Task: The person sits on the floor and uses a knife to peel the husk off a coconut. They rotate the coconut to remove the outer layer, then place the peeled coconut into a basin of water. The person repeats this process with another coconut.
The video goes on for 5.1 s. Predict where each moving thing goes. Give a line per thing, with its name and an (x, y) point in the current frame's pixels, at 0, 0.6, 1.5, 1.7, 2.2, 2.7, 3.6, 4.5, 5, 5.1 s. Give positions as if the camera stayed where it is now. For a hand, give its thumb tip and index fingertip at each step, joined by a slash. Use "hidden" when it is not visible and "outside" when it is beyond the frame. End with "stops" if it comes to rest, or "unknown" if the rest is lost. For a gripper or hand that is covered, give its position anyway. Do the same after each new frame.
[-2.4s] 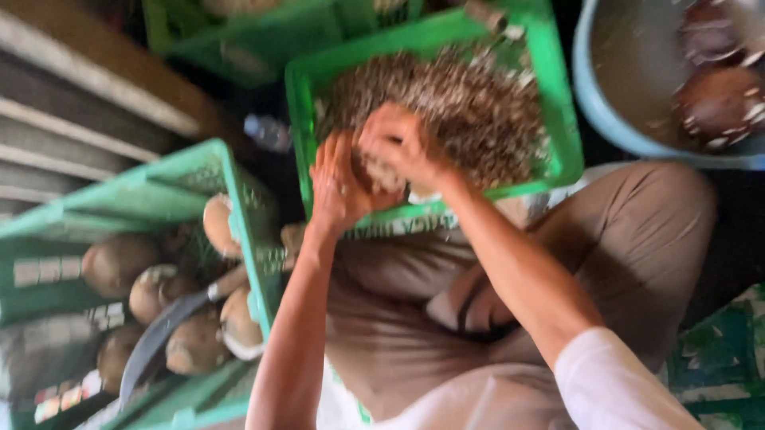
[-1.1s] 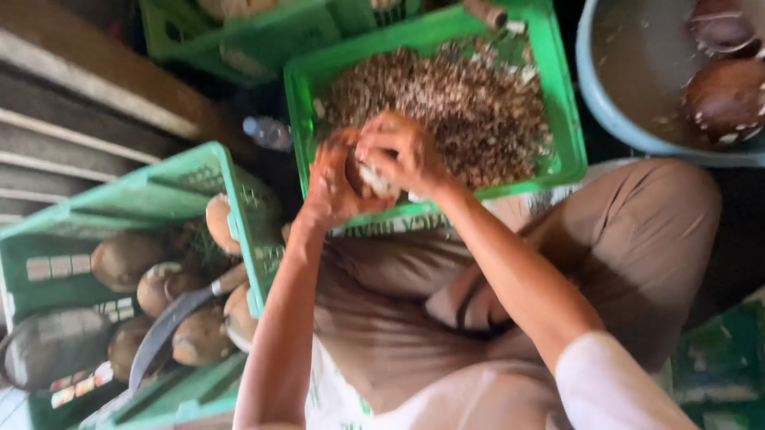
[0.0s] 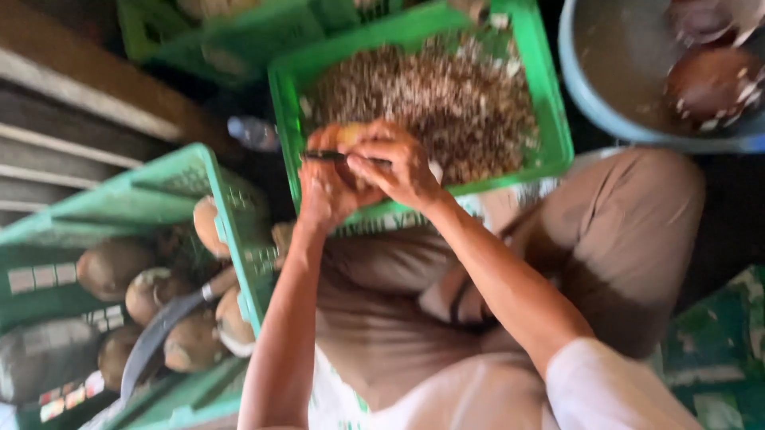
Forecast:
small black peeling knife: (344, 158) (413, 140) (356, 124) (357, 130) (366, 132) (456, 90) (395, 128) (333, 162) (379, 123) (391, 127)
left hand: (396, 186)/(349, 122) (392, 209)/(354, 117) (385, 193)/(354, 124) (384, 185)/(353, 125) (385, 188)/(346, 136) (383, 220)/(357, 116) (390, 184)/(316, 142) (384, 176)/(328, 136) stops
right hand: (349, 160)/(350, 159) (398, 139)/(395, 138) (366, 128)/(365, 128) (363, 134)/(368, 137) (367, 136)/(367, 136) (458, 94)/(452, 96) (394, 134)/(390, 135) (356, 162)/(343, 154) (379, 129)/(374, 122) (391, 130)/(388, 128)

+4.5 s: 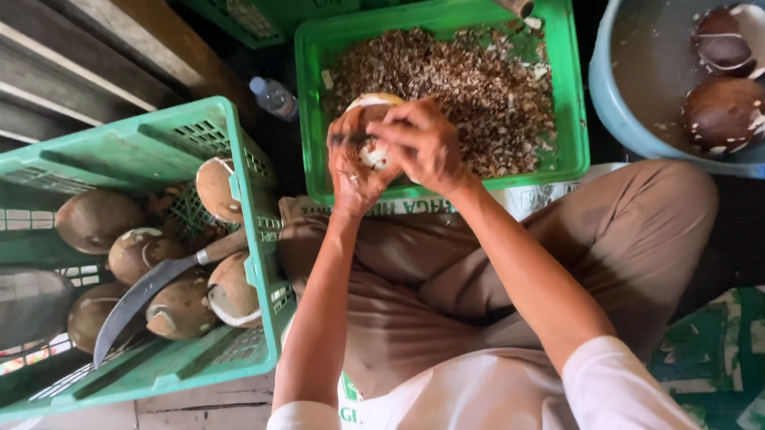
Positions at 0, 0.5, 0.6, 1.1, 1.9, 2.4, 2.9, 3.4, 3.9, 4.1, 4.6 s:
partly peeled coconut: (373, 131) (384, 133) (384, 134) (379, 135) (371, 136) (368, 126) (374, 129) (385, 127) (384, 130) (392, 135) (381, 138)
small black peeling knife: (362, 137) (412, 106) (422, 112) (357, 116) (353, 129) (353, 129) (362, 121) (432, 92) (436, 110) (441, 138) (436, 114)
left hand: (410, 159)/(361, 111) (411, 155)/(361, 106) (410, 158)/(364, 107) (404, 157)/(368, 118) (399, 147)/(370, 120) (400, 150)/(371, 119) (403, 149)/(370, 115) (398, 146)/(352, 111) (362, 125)/(347, 113) (358, 115)/(354, 99) (398, 170)/(355, 99)
right hand: (386, 141)/(373, 131) (412, 112)/(407, 104) (423, 115)/(419, 112) (381, 117)/(383, 118) (358, 124)/(357, 120) (365, 132)/(365, 130) (377, 129)/(374, 128) (413, 88)/(414, 90) (429, 122)/(434, 119) (429, 154)/(436, 151) (426, 129)/(437, 113)

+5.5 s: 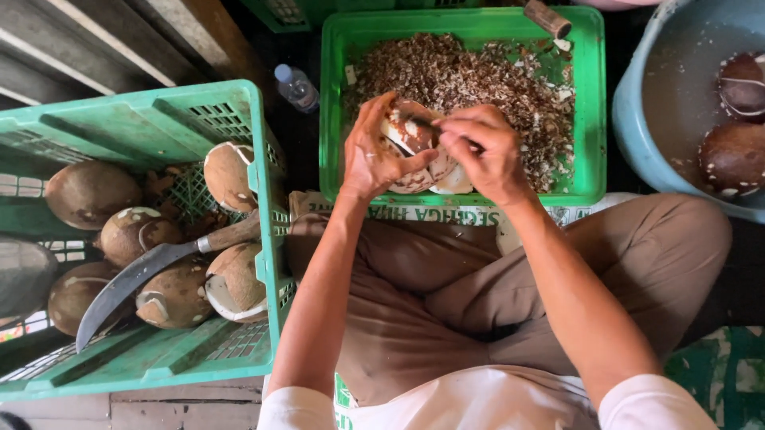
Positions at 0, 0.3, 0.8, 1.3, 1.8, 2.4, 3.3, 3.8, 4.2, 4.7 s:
partly peeled coconut: (408, 143) (399, 152) (399, 150) (402, 149) (417, 145) (424, 140) (409, 151) (415, 150) stops
small black peeling knife: (445, 133) (378, 138) (378, 151) (400, 132) (420, 114) (455, 117) (450, 112) (447, 109) (434, 105) (458, 125)
left hand: (436, 159)/(396, 92) (425, 158)/(390, 102) (415, 146)/(391, 100) (423, 152)/(389, 95) (434, 172)/(391, 78) (443, 173)/(411, 93) (435, 163)/(412, 93) (435, 161)/(406, 112) (442, 164)/(415, 108) (434, 168)/(412, 115)
right hand: (444, 134)/(438, 126) (398, 133)/(396, 131) (390, 145)/(388, 136) (393, 132)/(400, 139) (430, 122)/(425, 113) (451, 123)/(449, 119) (414, 121)/(417, 122) (425, 108)/(425, 109) (430, 110)/(430, 106) (440, 124)/(438, 123)

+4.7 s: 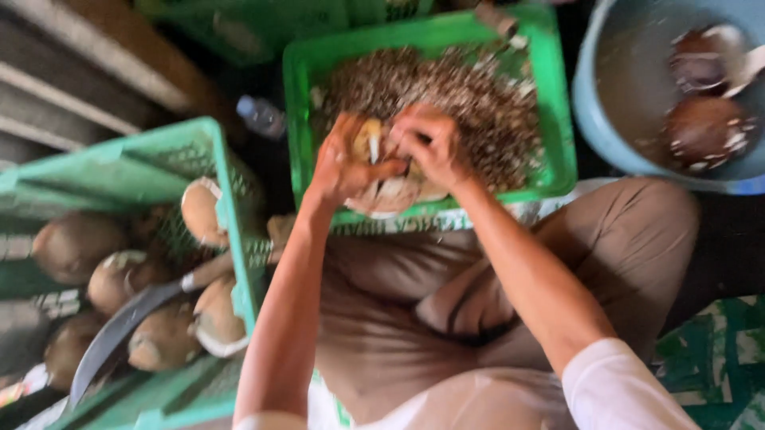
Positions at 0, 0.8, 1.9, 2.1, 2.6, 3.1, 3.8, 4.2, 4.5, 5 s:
small black peeling knife: (412, 134) (372, 140) (389, 121) (377, 129) (392, 129) (400, 110) (371, 129) (419, 129) (424, 135) (438, 139)
left hand: (398, 176)/(371, 128) (398, 177)/(368, 113) (402, 177)/(375, 122) (406, 179)/(382, 119) (402, 173)/(374, 108) (398, 177)/(375, 114) (394, 167)/(363, 112) (408, 178)/(358, 120) (390, 165)/(354, 115) (408, 160)/(358, 154)
right hand: (395, 134)/(393, 134) (390, 154)/(388, 146) (381, 126)/(386, 129) (383, 132)/(383, 134) (396, 139)/(395, 136) (391, 114)/(394, 116) (378, 130)/(383, 132) (396, 125)/(396, 132) (417, 148)/(417, 142) (428, 157)/(440, 143)

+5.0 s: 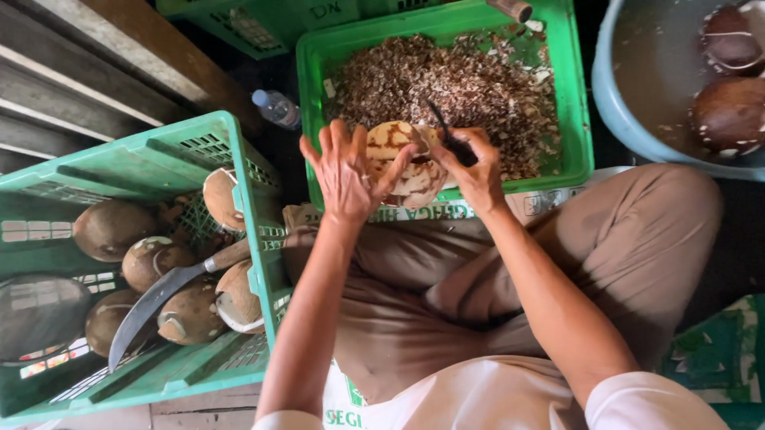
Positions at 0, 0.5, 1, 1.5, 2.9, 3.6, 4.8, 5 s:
partly peeled coconut: (400, 160) (397, 151) (420, 156) (401, 155) (402, 153) (402, 153) (398, 164) (397, 160)
small black peeling knife: (446, 131) (442, 113) (449, 115) (453, 119) (403, 131) (436, 115) (426, 129) (396, 133)
left hand: (413, 153)/(365, 148) (418, 160)/(373, 126) (454, 167)/(410, 128) (425, 170)/(399, 155) (428, 161)/(412, 140) (420, 161)/(399, 138) (421, 154)/(401, 149) (419, 167)/(402, 153)
right hand: (436, 149)/(447, 135) (434, 126)/(440, 116) (452, 123)/(449, 120) (461, 124)/(460, 123) (407, 142)/(404, 135) (441, 121)/(437, 119) (410, 128)/(406, 126) (406, 136)/(395, 131)

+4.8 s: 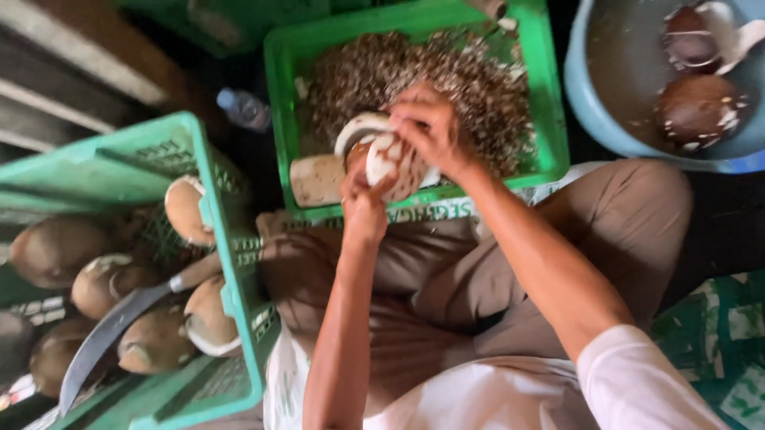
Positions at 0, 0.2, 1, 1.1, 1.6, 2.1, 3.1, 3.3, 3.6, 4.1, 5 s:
partly peeled coconut: (382, 158) (381, 154) (392, 150) (384, 145) (383, 138) (383, 141) (387, 122) (388, 121) (429, 129) outside (677, 17)
small black peeling knife: (412, 122) (381, 125) (397, 120) (376, 131) (379, 124) (392, 125) (452, 114) hidden hidden hidden (478, 111)
left hand: (407, 148)/(386, 142) (404, 161)/(387, 146) (414, 157)/(396, 136) (410, 154)/(395, 138) (395, 137)/(392, 125) (403, 152)/(385, 135) (363, 138)/(352, 94) (353, 133)/(352, 95) (372, 136)/(379, 108) (681, 71)/outside (682, 16)/(677, 21)
right hand: (395, 120)/(391, 118) (392, 128)/(380, 123) (406, 126)/(402, 117) (388, 136)/(384, 125) (393, 135)/(387, 124) (394, 132)/(387, 135) (447, 106)/(442, 96) (419, 145)/(424, 95) (484, 89)/(463, 62) outside (704, 32)/(708, 15)

